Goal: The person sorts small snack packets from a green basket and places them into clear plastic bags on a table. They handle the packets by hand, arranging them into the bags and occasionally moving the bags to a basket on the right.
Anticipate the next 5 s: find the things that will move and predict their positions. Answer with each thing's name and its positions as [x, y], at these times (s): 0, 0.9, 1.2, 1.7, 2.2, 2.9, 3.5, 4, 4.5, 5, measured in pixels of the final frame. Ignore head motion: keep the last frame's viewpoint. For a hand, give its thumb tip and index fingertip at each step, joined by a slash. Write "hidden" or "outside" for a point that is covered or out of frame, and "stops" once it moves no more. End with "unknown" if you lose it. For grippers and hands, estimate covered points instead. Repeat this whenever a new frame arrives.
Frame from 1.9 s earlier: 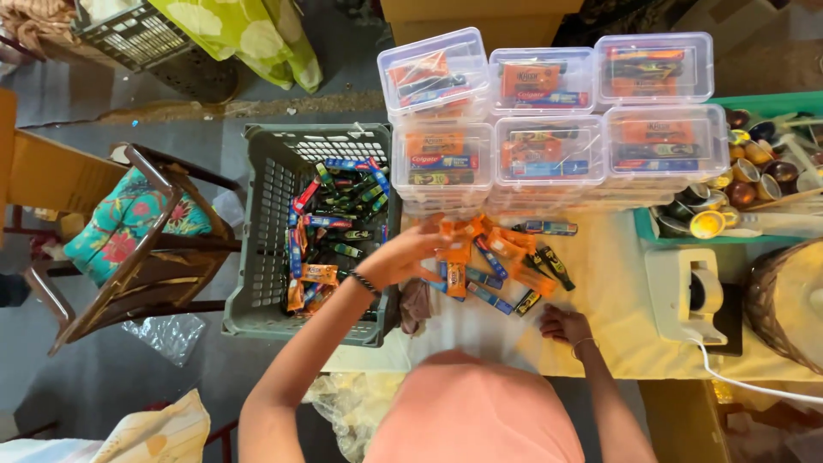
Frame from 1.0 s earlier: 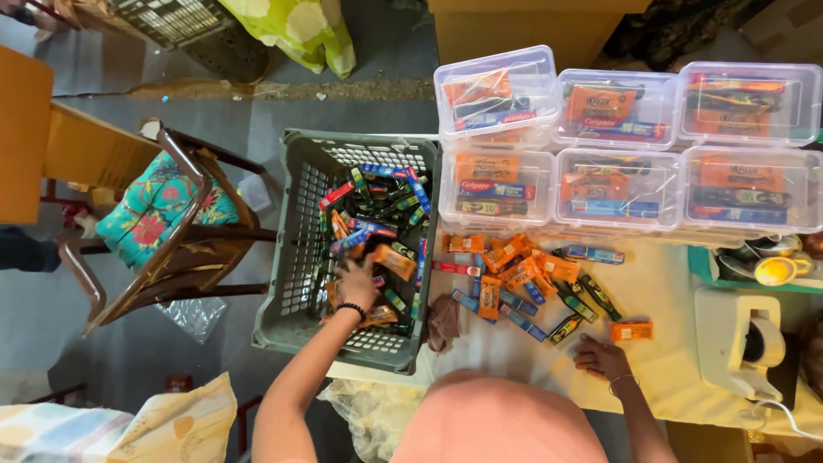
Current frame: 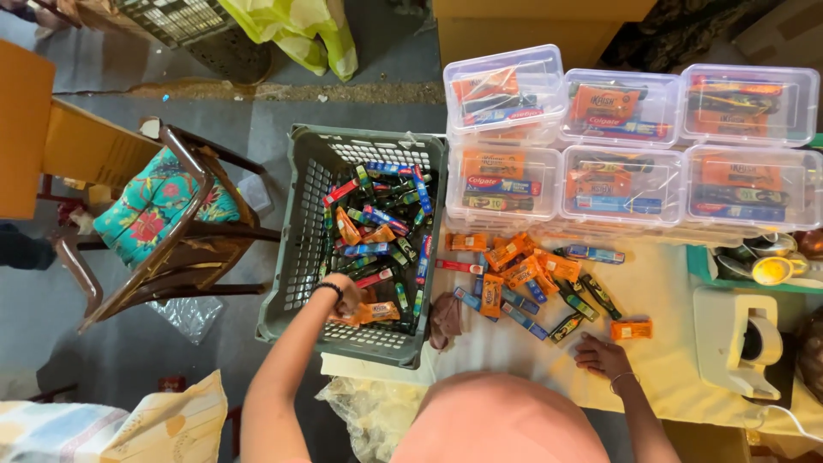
handful of orange snack packets: [373, 313] [377, 298] [374, 296] [397, 308] [378, 306] [366, 300] [378, 302] [395, 305] [387, 298] [378, 270]
small blue and red toothpaste packet: hidden hidden hidden hidden hidden hidden hidden hidden [369, 253] [691, 270]
left hand: [344, 304]/[364, 294] [366, 292]/[367, 272] [378, 295]/[373, 280] [382, 315]/[386, 297] [366, 325]/[355, 310] [349, 304]/[361, 292] [355, 320]/[361, 305] [389, 314]/[392, 289] [382, 313]/[374, 291] [385, 289]/[372, 268]
right hand: [583, 332]/[578, 347] [583, 330]/[578, 344] [585, 330]/[581, 346] [585, 330]/[581, 346] [585, 330]/[581, 345] [585, 331]/[582, 346] [581, 329]/[576, 344] [380, 292]/[387, 284] [377, 265]/[383, 259] [691, 282]/[679, 274]

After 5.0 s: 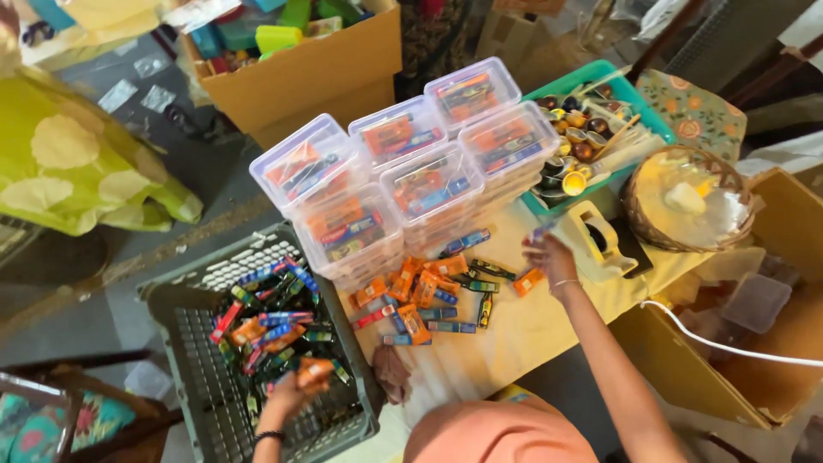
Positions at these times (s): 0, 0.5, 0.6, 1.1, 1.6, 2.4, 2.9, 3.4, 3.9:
handful of orange snack packets: [312, 374] [372, 358] [405, 321] [434, 285] stops
single orange snack packet: [529, 280] [500, 291] [482, 295] [474, 302] stops
small blue and red toothpaste packet: [541, 231] [553, 233] [553, 233] [553, 233] [552, 232] [602, 158] stops
white and yellow bundle: [685, 197] [685, 197] [685, 197] [685, 197] [685, 197] [734, 172] [745, 170] [753, 166] [722, 174]
left hand: [324, 388]/[304, 376] [381, 373]/[369, 344] [412, 344]/[407, 327] [538, 266]/[546, 252] [568, 229]/[562, 227] [698, 212]/[714, 196] [695, 211]/[693, 177] [678, 171]/[679, 165] [658, 173]/[659, 178]
right hand: [540, 241]/[532, 239] [472, 284]/[478, 279] [455, 286]/[450, 282] [557, 311]/[546, 299] [725, 295]/[715, 294] [756, 161]/[738, 155] [767, 163]/[744, 152] [759, 165]/[747, 151] [706, 189]/[708, 168]

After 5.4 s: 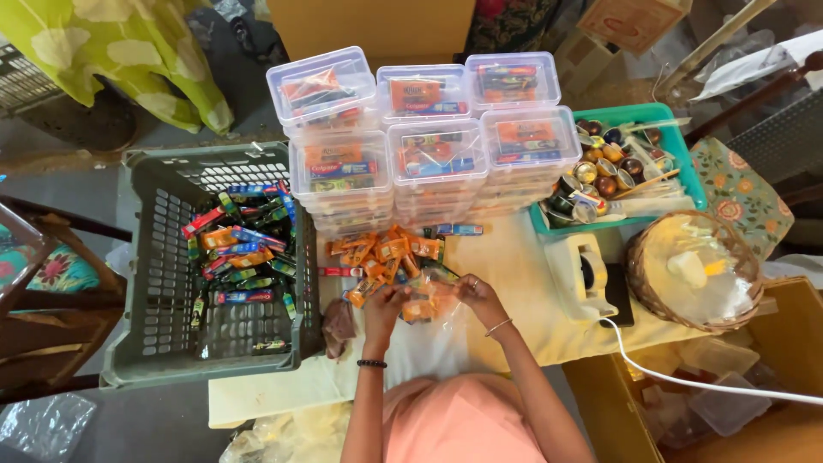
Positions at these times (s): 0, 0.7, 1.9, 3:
left hand: [408, 291]/[412, 293] [451, 335]/[448, 320] [414, 299]/[417, 299] [422, 308]/[413, 308]
right hand: [453, 293]/[455, 291] [456, 282]/[460, 283] [466, 278]/[471, 268] [430, 302]/[429, 305]

